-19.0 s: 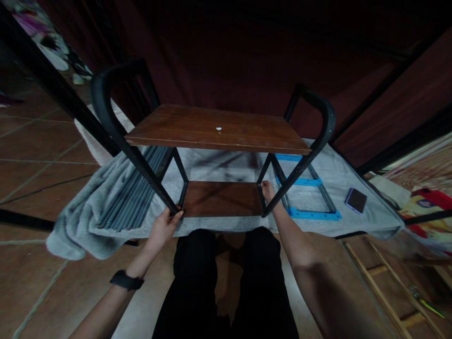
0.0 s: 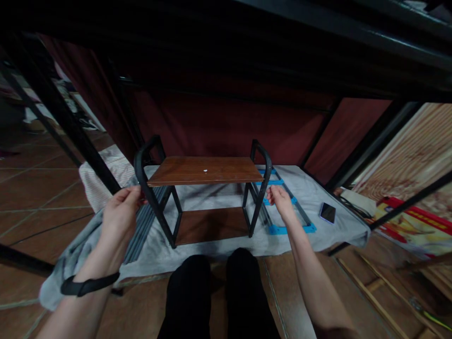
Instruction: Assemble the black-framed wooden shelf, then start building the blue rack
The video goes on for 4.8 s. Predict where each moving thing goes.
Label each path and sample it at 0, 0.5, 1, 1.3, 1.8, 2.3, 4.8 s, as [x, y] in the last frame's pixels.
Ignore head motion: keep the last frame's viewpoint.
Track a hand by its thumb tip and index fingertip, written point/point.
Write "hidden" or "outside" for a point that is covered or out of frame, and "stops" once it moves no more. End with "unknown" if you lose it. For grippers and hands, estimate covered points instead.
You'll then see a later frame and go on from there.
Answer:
left hand: [145, 190]/[144, 192] [144, 181]/[140, 182] [145, 180]/[141, 182] [145, 182]/[140, 183] [143, 181]/[140, 184] [145, 181]/[141, 184] [163, 164]/[161, 167]
right hand: [271, 186]/[267, 194] [270, 174]/[271, 184] [265, 175]/[270, 181] [268, 176]/[271, 181] [269, 177]/[270, 182] [269, 176]/[272, 180] [252, 158]/[254, 162]

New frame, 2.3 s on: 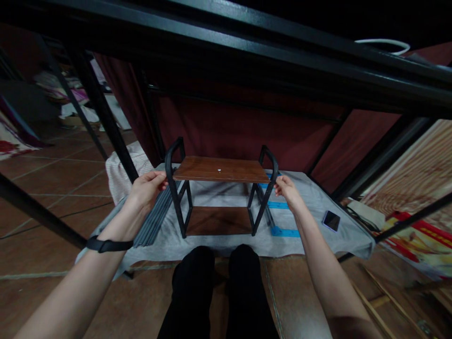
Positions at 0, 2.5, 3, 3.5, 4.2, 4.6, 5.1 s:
left hand: [170, 175]/[167, 177] [182, 162]/[180, 164] unknown
right hand: [274, 178]/[277, 182] [260, 162]/[262, 165] stops

